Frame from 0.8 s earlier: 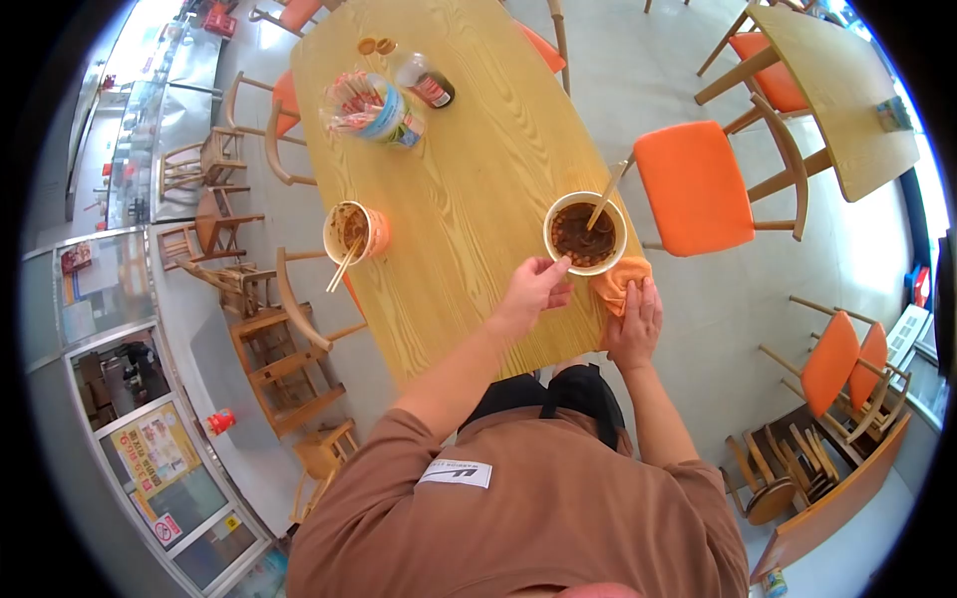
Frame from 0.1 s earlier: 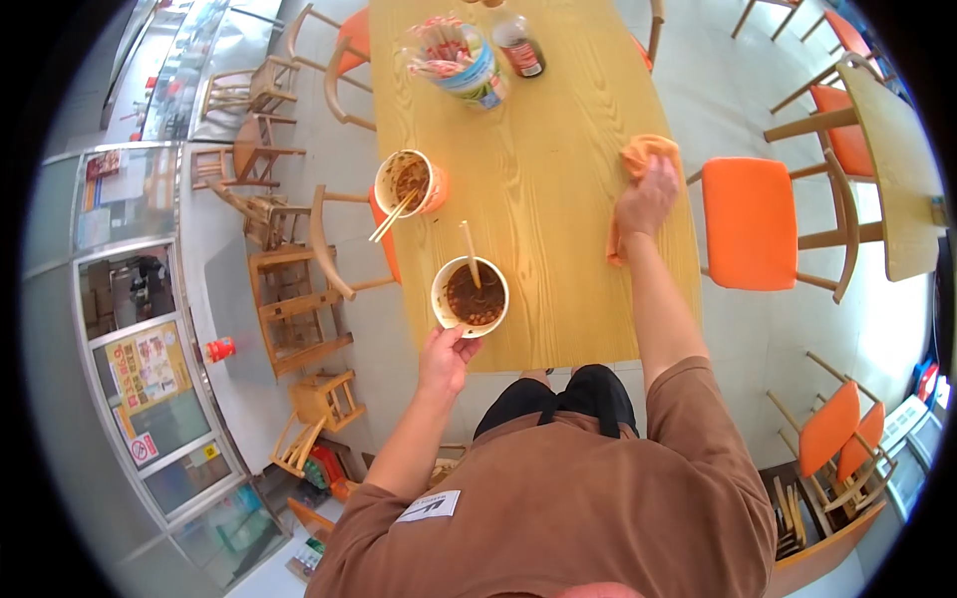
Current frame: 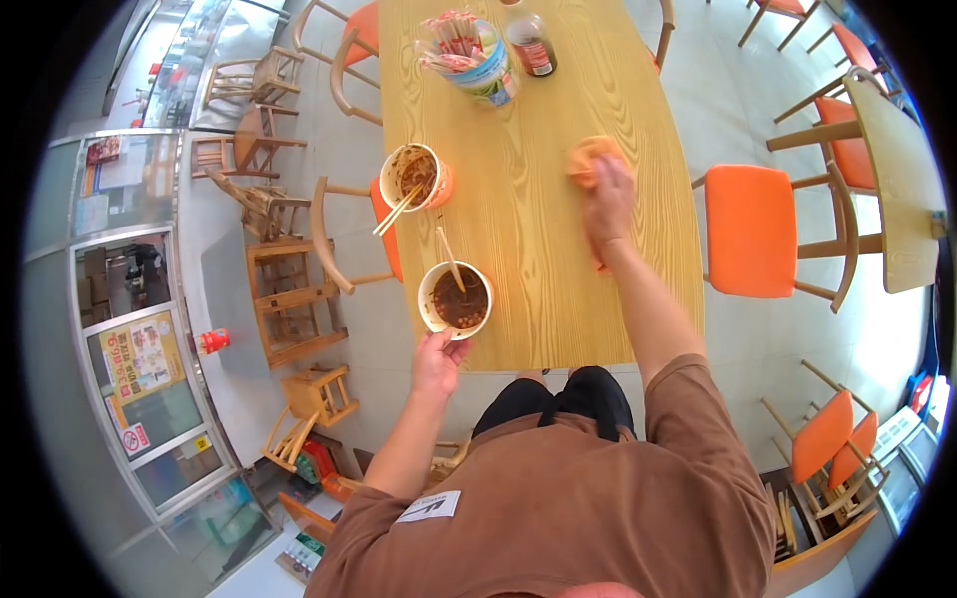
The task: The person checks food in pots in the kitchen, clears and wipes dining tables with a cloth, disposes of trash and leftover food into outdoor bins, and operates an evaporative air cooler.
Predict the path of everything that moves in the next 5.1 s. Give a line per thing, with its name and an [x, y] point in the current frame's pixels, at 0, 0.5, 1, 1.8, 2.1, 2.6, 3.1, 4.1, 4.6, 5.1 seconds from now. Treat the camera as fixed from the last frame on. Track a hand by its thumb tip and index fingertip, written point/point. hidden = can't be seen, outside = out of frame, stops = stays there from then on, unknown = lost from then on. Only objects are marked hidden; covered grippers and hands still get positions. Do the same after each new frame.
orange cloth: [597, 167] [643, 169] [658, 234] [687, 309] [679, 292] [674, 297] [672, 302] [667, 301] [638, 232] [606, 228]
left hand: [447, 331]/[447, 322] [435, 333]/[444, 334] [488, 356]/[493, 355] [622, 194]/[623, 192] [589, 232]/[589, 235] [625, 217]/[623, 209] [596, 235]/[596, 231] [601, 257]/[602, 254] [434, 322]/[436, 310] [401, 312]/[407, 307]
right hand: [594, 177]/[600, 157] [650, 157]/[659, 142] [700, 229]/[687, 209] [715, 311]/[706, 294] [708, 289]/[699, 274] [699, 288]/[694, 276] [699, 296]/[695, 283] [695, 290]/[689, 279] [638, 247]/[657, 220] [595, 260]/[603, 228]

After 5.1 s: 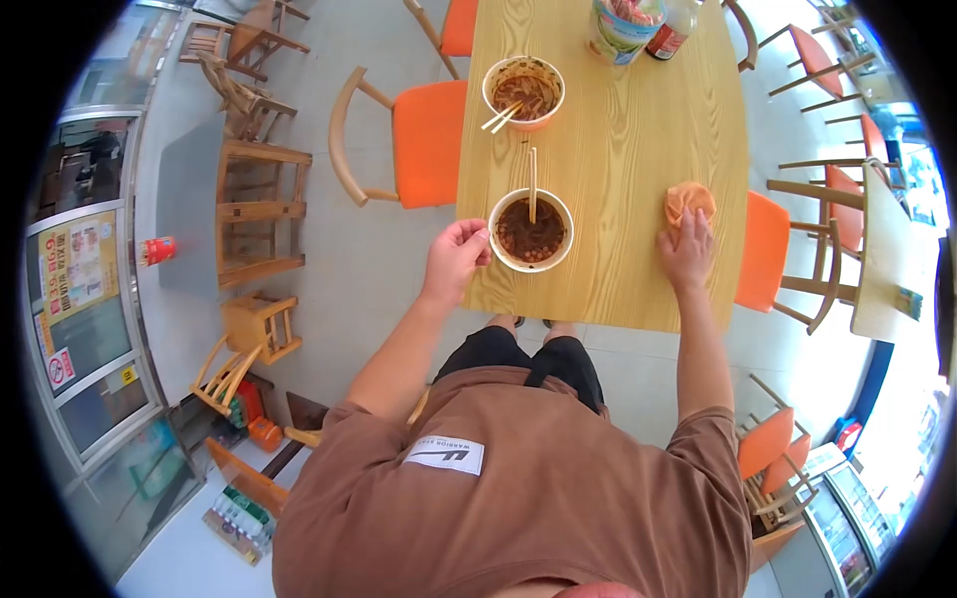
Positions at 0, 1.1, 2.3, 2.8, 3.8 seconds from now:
paper bowl of dark soup with chopsticks: [531, 230] [564, 160] [426, 238] [404, 237] [410, 239]
paper bowl of noodle leftovers with chopsticks: [523, 91] [517, 94] [388, 171] [414, 179] [433, 187]
orange cloth: [689, 208] [643, 119] [662, 106] [526, 153] [575, 164]
left hand: [485, 230]/[487, 227] [531, 137]/[525, 119] [395, 219]/[397, 210] [394, 215]/[403, 209] [408, 220]/[415, 215]
right hand: [669, 233]/[688, 208] [652, 142]/[659, 128] [661, 137]/[665, 109] [542, 184]/[537, 158] [562, 192]/[574, 170]

